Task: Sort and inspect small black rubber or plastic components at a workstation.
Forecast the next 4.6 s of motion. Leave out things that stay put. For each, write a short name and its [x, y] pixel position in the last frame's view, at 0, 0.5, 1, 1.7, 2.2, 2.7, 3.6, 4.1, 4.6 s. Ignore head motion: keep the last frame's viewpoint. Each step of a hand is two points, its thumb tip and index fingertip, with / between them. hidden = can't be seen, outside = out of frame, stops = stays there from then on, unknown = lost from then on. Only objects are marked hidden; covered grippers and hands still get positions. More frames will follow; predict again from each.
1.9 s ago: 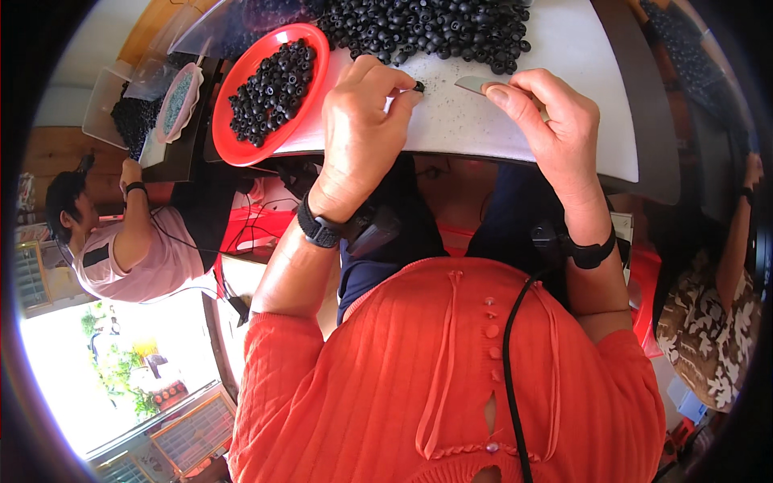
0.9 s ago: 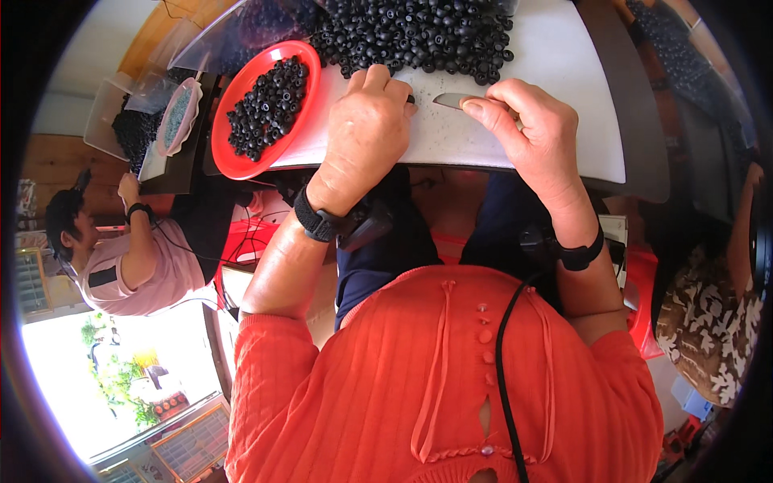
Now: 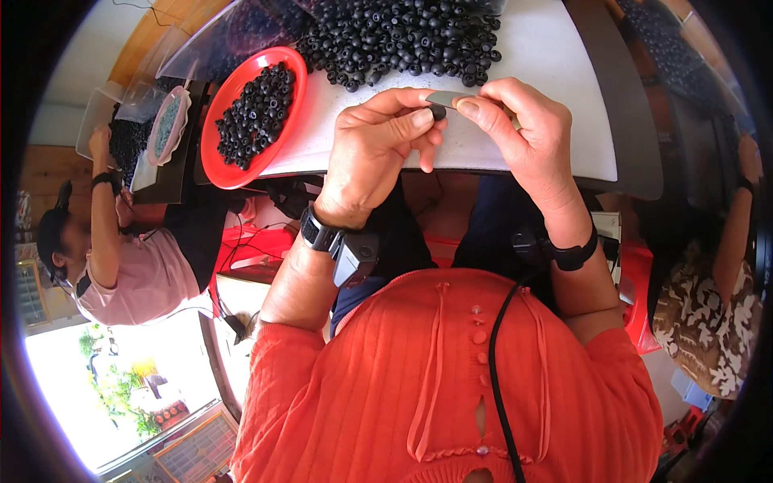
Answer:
small trimming knife: [448, 99] [450, 96] [449, 97] [445, 102] [448, 99] [447, 107] [464, 97] [464, 95] [462, 107]
small black rubber cap: [437, 112] [433, 107] [428, 107] [427, 108] [429, 106] [430, 103] [345, 96] hidden hidden
left hand: [420, 111]/[438, 93] [419, 109]/[436, 90] [419, 110]/[434, 89] [414, 107]/[435, 88] [417, 108]/[435, 86] [420, 107]/[438, 89] [346, 110]/[352, 84] [288, 136]/[283, 125] [286, 109]/[273, 103]

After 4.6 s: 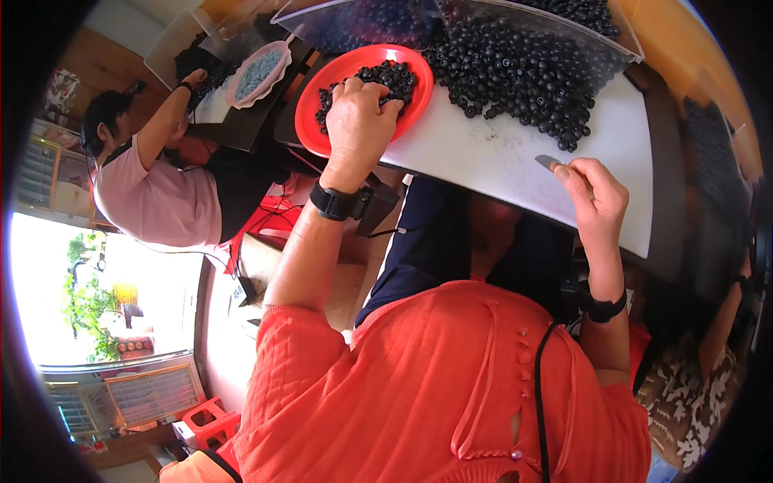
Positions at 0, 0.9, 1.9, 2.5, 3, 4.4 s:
small trimming knife: [550, 163] [543, 166] [546, 138] [530, 141] [536, 154] [536, 149]
small black rubber cap: hidden [462, 123] [517, 139] [517, 137] [521, 144] [517, 147]
left hand: [396, 105]/[385, 95] [461, 131]/[457, 115] [508, 141]/[518, 128] [504, 137]/[516, 124] [509, 140]/[520, 130] [505, 140]/[512, 116]
right hand: [561, 166]/[571, 173] [554, 168]/[566, 175] [562, 153]/[564, 141] [543, 157]/[535, 133] [536, 156]/[545, 137] [542, 155]/[551, 148]

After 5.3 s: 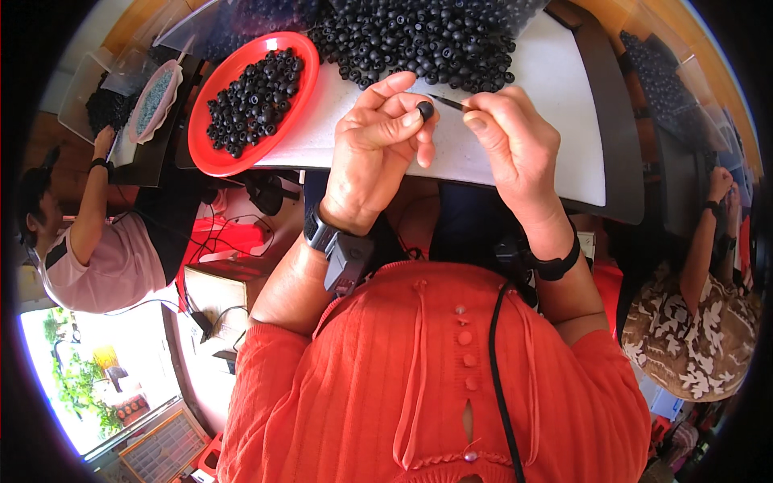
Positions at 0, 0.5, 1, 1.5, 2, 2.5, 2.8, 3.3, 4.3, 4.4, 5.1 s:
small trimming knife: [454, 105] [455, 96] [451, 104] [450, 108] [446, 112] [458, 111] [459, 107] [543, 77] [512, 85] [506, 90] [447, 98]
small black rubber cap: hidden hidden hidden hidden hidden hidden hidden hidden [416, 105] [420, 110] [435, 118]
left hand: [412, 111]/[414, 76] [418, 112]/[432, 91] [423, 116]/[434, 92] [424, 117]/[437, 95] [422, 117]/[436, 99] [423, 116]/[441, 99] [415, 119]/[429, 98] [269, 126]/[260, 111] [406, 112]/[404, 102] [413, 122]/[411, 112] [427, 120]/[441, 109]
right hand: [456, 115]/[470, 112] [472, 98]/[486, 115] [463, 107]/[487, 132] [463, 113]/[487, 135] [459, 117]/[482, 136] [465, 118]/[486, 135] [472, 114]/[483, 134] [531, 91]/[523, 84] [520, 109]/[515, 97] [519, 110]/[514, 99] [456, 121]/[461, 102]

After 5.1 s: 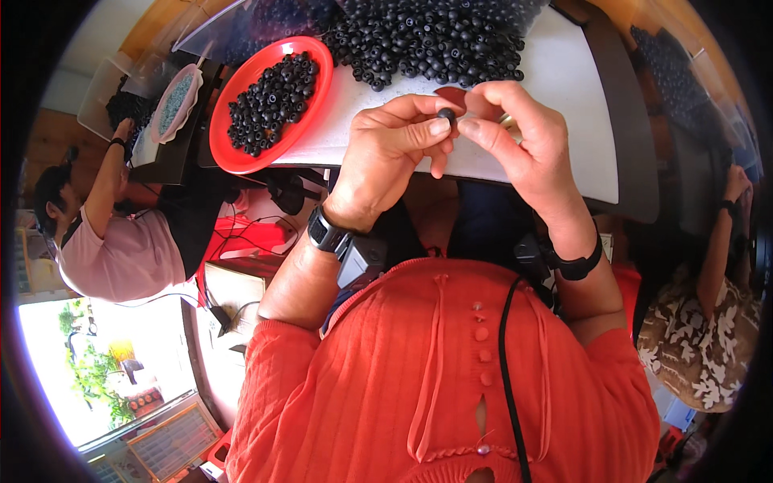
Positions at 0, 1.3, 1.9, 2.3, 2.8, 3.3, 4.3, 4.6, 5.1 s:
small trimming knife: [457, 98] [455, 111] [453, 106] [452, 108] [453, 107] [459, 107] [468, 109] [557, 94] [458, 96]
small black rubber cap: [446, 117] [431, 108] [429, 108] [429, 109] [427, 106] hidden hidden hidden hidden
small black rubber cap: hidden hidden hidden hidden hidden hidden [374, 99] [388, 99] [412, 100]
left hand: [438, 119]/[451, 108] [422, 112]/[441, 93] [418, 109]/[438, 91] [420, 109]/[438, 92] [418, 106]/[434, 91] [297, 90]/[297, 72] [375, 106]/[367, 97] [367, 99]/[369, 90] [401, 99]/[414, 96]
right hand: [466, 120]/[471, 102] [462, 118]/[483, 128] [463, 110]/[484, 125] [462, 114]/[484, 126] [462, 113]/[489, 128] [471, 111]/[493, 126] [481, 114]/[494, 120] [545, 108]/[546, 85] [477, 98]/[483, 99]

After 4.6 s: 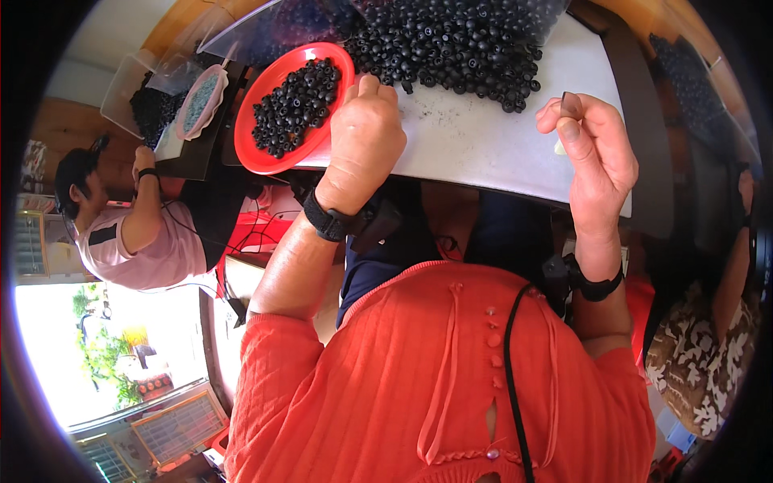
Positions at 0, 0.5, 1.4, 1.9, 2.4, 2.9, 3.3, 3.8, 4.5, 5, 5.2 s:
small trimming knife: [570, 109] [472, 109] [464, 111] [462, 115] [464, 120] [465, 113] [464, 113] [464, 113] [464, 114] [480, 113] [480, 106]
small black rubber cap: [406, 109] [429, 111] [446, 117] [441, 118] [440, 115] [441, 115] [441, 114] [441, 116] [443, 117] [353, 101] hidden
left hand: [387, 108]/[388, 98] [418, 110]/[431, 107] [432, 116]/[451, 100] [432, 118]/[449, 100] [429, 115]/[447, 100] [431, 116]/[450, 101] [430, 115]/[449, 99] [433, 118]/[452, 98] [434, 119]/[453, 98] [353, 111]/[359, 83] [302, 101]/[296, 81]
right hand: [558, 123]/[559, 99] [491, 111]/[497, 112] [478, 112]/[495, 125] [475, 114]/[493, 128] [474, 120]/[494, 133] [477, 114]/[497, 129] [477, 113]/[496, 129] [476, 113]/[494, 128] [475, 114]/[493, 128] [491, 112]/[501, 120] [491, 108]/[501, 117]

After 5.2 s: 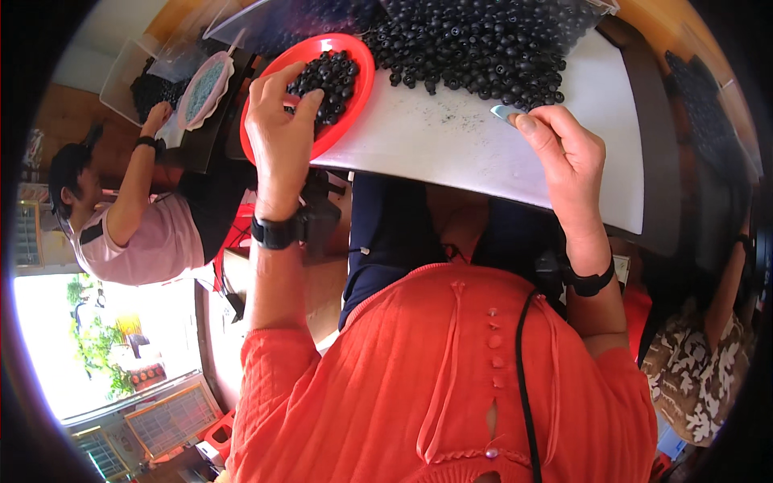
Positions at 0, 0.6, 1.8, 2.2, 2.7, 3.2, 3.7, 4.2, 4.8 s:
small trimming knife: [506, 114] [508, 119] [492, 119] [496, 117] [496, 122] [494, 125] [489, 133] [493, 124] [494, 124]
small black rubber cap: hidden [426, 89] [473, 125] stops
left hand: [319, 93]/[314, 71] [432, 92]/[415, 85] [465, 128]/[476, 114] [464, 127]/[478, 110] [470, 129]/[488, 109] [469, 130]/[487, 109] [467, 131]/[486, 116] [461, 127]/[483, 108] [465, 128]/[486, 114]
right hand: [518, 116]/[526, 126] [523, 119]/[533, 130] [506, 121]/[520, 133] [507, 120]/[522, 134] [508, 123]/[524, 137] [508, 125]/[523, 140] [502, 131]/[519, 144] [507, 124]/[522, 138] [507, 126]/[521, 141]

